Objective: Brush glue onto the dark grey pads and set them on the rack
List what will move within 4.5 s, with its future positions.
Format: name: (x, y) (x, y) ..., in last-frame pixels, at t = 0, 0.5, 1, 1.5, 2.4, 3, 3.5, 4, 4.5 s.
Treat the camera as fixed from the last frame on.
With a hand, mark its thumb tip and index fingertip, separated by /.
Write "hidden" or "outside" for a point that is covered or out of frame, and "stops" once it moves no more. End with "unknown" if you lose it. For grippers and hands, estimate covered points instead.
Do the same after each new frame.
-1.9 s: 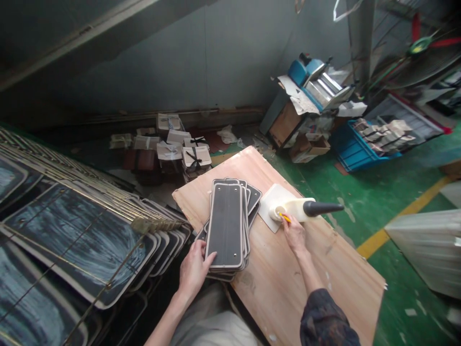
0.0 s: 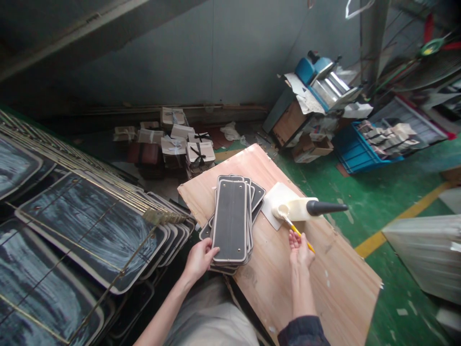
yellow-handled glue brush: (296, 231) (255, 203) (243, 204) (242, 262) (233, 231) (231, 189) (225, 227) (225, 248) (251, 232)
left hand: (220, 247)/(215, 253) (218, 247)/(214, 255) (216, 248)/(214, 254) stops
right hand: (302, 232)/(301, 237) (258, 208)/(255, 203) (247, 210)/(241, 206) (248, 267)/(241, 266) (238, 235)/(232, 233) (233, 193)/(231, 188) (230, 231)/(226, 231) (230, 251)/(226, 249) (255, 237)/(254, 232)

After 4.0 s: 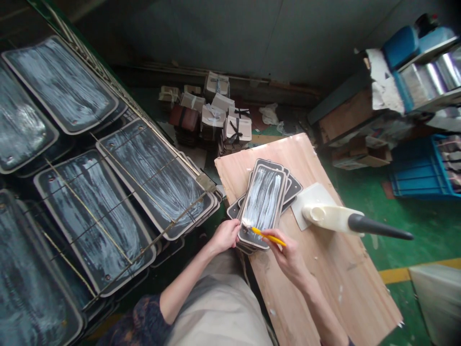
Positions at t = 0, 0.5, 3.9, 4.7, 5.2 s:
yellow-handled glue brush: (263, 234) (292, 227) (301, 206) (280, 224) (276, 248)
dark grey pad with light border: (263, 205) (264, 206) (91, 222) stops
left hand: (241, 227)/(239, 234) (243, 229)/(241, 235) (195, 293)/(193, 302) (247, 232)/(243, 240) (242, 233)/(238, 237)
right hand: (268, 238)/(263, 235) (297, 234)/(294, 228) (304, 213)/(300, 204) (286, 233)/(279, 227) (281, 253)/(276, 250)

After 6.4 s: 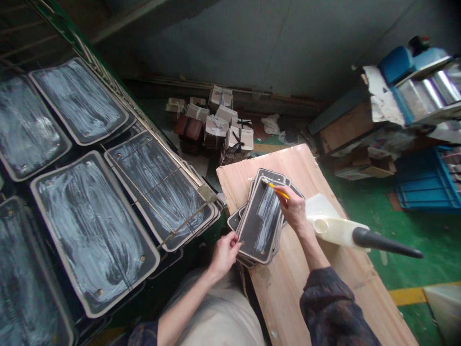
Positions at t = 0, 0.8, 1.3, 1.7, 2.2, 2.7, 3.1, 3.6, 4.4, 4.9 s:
yellow-handled glue brush: (276, 189) (268, 259) (267, 247) (271, 262) (295, 220) (288, 258) (291, 220) (293, 201) (307, 238) (316, 264)
dark grey pad with light border: (261, 218) (262, 217) (261, 219) (263, 219) (264, 219) (266, 219) (269, 222) (269, 221) (270, 224) (280, 238)
left hand: (241, 242)/(239, 245) (239, 242)/(239, 245) (240, 242)/(239, 246) (241, 243)/(239, 245) (242, 242)/(241, 244) (244, 243)/(242, 245) (247, 244)/(243, 246) (248, 240)/(242, 242) (251, 244)/(246, 238) (259, 255)/(256, 247)
right hand: (278, 193)/(274, 189) (275, 267)/(270, 262) (271, 255)/(266, 249) (278, 268)/(274, 263) (298, 225)/(297, 221) (288, 264)/(287, 260) (293, 226)/(291, 221) (295, 206)/(292, 202) (301, 240)/(299, 230) (300, 266)/(299, 260)

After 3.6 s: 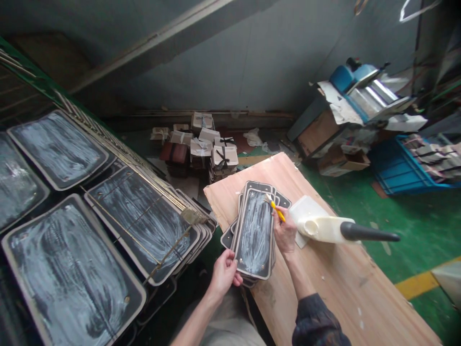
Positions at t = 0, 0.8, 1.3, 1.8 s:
yellow-handled glue brush: (276, 209) (294, 243) (306, 267) (290, 258)
dark grey pad with light border: (256, 233) (257, 234) (266, 244) (222, 230)
left hand: (240, 256)/(236, 260) (242, 260)/(238, 255) (251, 270)/(249, 262) (190, 305)/(204, 280)
right hand: (277, 213)/(276, 209) (288, 245)/(286, 236) (290, 273)/(291, 267) (250, 274)/(257, 255)

